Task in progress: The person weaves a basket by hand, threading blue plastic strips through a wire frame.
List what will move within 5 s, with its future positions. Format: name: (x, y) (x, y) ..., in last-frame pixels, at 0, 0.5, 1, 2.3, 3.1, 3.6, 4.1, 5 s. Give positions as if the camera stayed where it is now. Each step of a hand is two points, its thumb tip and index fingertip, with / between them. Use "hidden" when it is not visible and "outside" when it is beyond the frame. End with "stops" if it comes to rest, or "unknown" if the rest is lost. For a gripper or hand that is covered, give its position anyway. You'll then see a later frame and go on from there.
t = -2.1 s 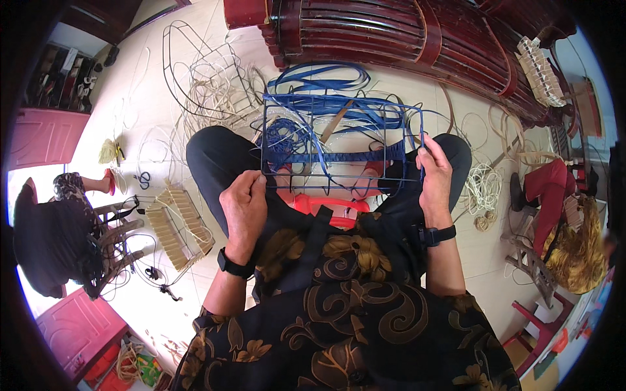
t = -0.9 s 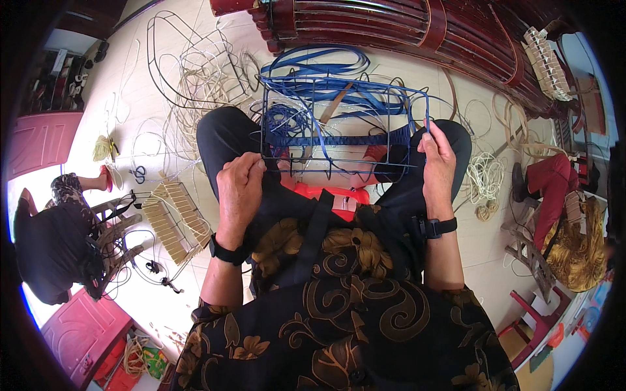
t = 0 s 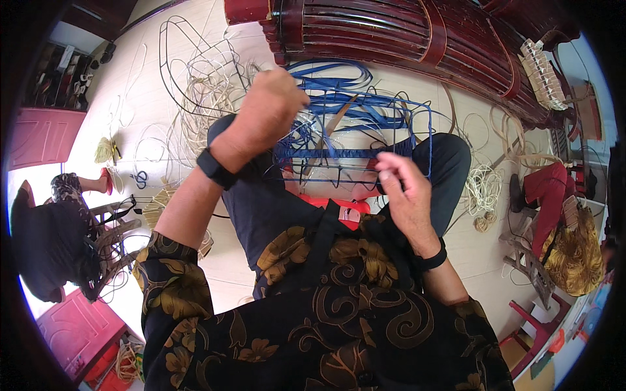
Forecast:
blue-wrapped wire basket frame: (352, 139) (352, 139) (360, 131) (346, 169) (369, 131) (354, 145) (351, 147) (347, 139)
left hand: (288, 103)/(304, 91) (221, 62)/(230, 63) (288, 77)/(286, 92) (261, 81)/(260, 64) (277, 96)/(275, 83) (278, 133)/(278, 121) (275, 136)/(278, 125) (275, 150)/(262, 115)
right hand: (385, 174)/(383, 158) (322, 200)/(320, 177) (315, 175)/(312, 155) (412, 161)/(400, 150) (460, 173)/(460, 155) (420, 180)/(431, 160) (411, 188)/(425, 167) (410, 188)/(422, 163)

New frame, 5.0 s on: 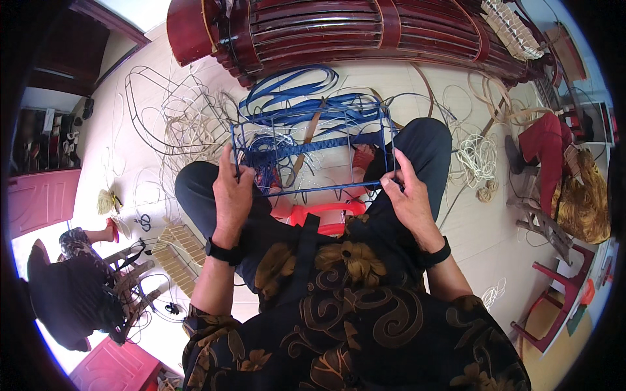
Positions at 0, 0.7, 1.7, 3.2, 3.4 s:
blue-wrapped wire basket frame: (313, 147) (297, 165) (296, 160) (302, 142) (322, 142)
left hand: (249, 173)/(230, 143) (228, 189)/(212, 163) (220, 182)/(203, 170) (235, 174)/(232, 151) (251, 159)/(256, 137)
right hand: (387, 180)/(396, 151) (438, 105)/(433, 101) (338, 93)/(334, 95) unknown

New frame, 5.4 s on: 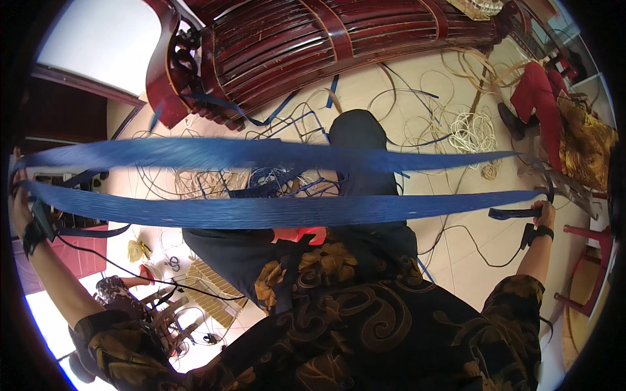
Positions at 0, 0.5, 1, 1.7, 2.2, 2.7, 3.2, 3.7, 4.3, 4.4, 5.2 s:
bunch of long blue plastic strips: (279, 184) (265, 88) (239, 87) (238, 78) (208, 83) (217, 62) (269, 140) (294, 181) (285, 202) (280, 199) (314, 253)
right hand: (541, 201)/(538, 202) (542, 163)/(540, 161) (513, 137)/(512, 138) (445, 99)/(441, 98) (330, 78)/(333, 27) (400, 22)/(403, 11) (534, 132)/(540, 127) (308, 203)/(313, 183) (313, 226)/(304, 185) (304, 223)/(296, 184) (375, 281)/(386, 279)

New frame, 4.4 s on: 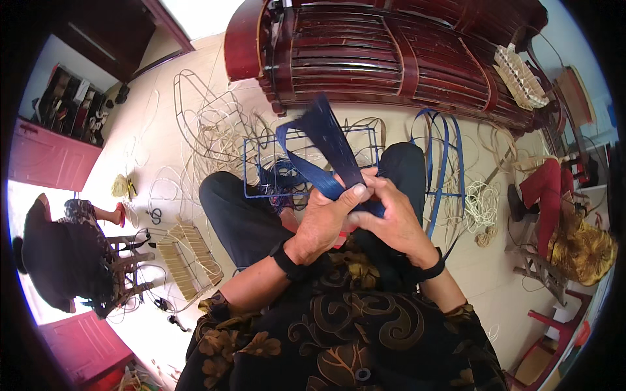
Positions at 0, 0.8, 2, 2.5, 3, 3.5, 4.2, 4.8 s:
bunch of long blue plastic strips: (347, 186) (340, 246) (386, 239) (371, 227) (468, 272) (472, 244) (421, 166) (372, 232)
left hand: (361, 187)/(371, 181) (243, 162)/(246, 153) (419, 239)/(420, 221) (299, 35)/(314, 73) (68, 101)/(73, 94) (73, 88)/(81, 81) (237, 109)/(256, 107) (110, 86)/(114, 83)
right hand: (355, 216)/(362, 180) (399, 285)/(402, 288) (423, 255)/(410, 254) (386, 258)/(384, 237) (556, 287)/(557, 285) (562, 292)/(571, 282) (461, 201)/(466, 194) (447, 281)/(446, 278)

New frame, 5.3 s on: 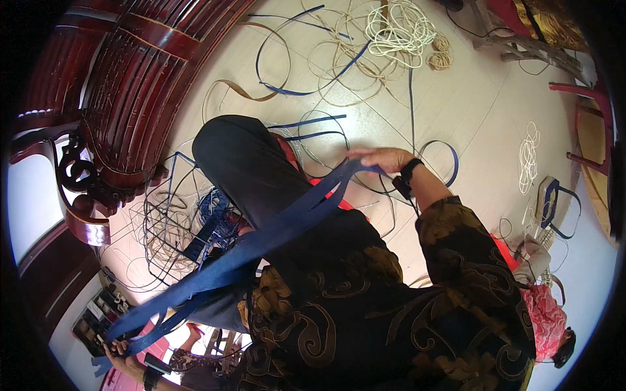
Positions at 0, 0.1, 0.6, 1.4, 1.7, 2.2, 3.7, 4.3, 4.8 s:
bunch of long blue plastic strips: (259, 239) (257, 245) (259, 268) (290, 183) (238, 225) stops
single blue plastic strip: (308, 120) (308, 120) (307, 126) (181, 122) (131, 211) (234, 260) (316, 238) (245, 320) (235, 313)
single blue plastic strip: (315, 135) (315, 135) (315, 135) (315, 135) (315, 135) (315, 135) (315, 135) (287, 124) (318, 102)
left hand: (103, 342)/(112, 347) (108, 349)/(117, 354) (115, 341)/(122, 343) (137, 301)/(138, 272) (98, 303)/(106, 297) (122, 381)/(114, 375) (137, 348)/(135, 345) (154, 351)/(159, 352) (159, 346)/(163, 346)
right hand: (362, 162)/(348, 158) (352, 138)/(340, 140) (340, 132)/(344, 131) (182, 231)/(162, 207) (223, 277)/(202, 262) (397, 128)/(401, 129) (464, 111)/(462, 114) (330, 128)/(325, 122) (352, 51)/(344, 52)

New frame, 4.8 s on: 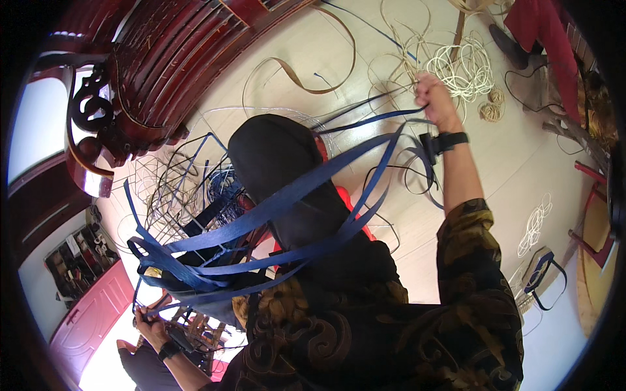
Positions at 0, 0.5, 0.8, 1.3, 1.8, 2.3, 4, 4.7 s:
single blue plastic strip: (220, 295) (136, 275) (112, 265) (100, 293) (102, 300) (106, 296) (159, 350) (183, 273)
single blue plastic strip: (372, 117) outside hidden outside (99, 17) (75, 114) (182, 265) (182, 265)
left hand: (135, 312)/(140, 313) (114, 285)/(118, 276) (107, 289)/(108, 272) (121, 311)/(122, 294) (135, 315)/(137, 300) (146, 311)/(148, 295) (133, 359)/(122, 349) (146, 329)/(142, 323)

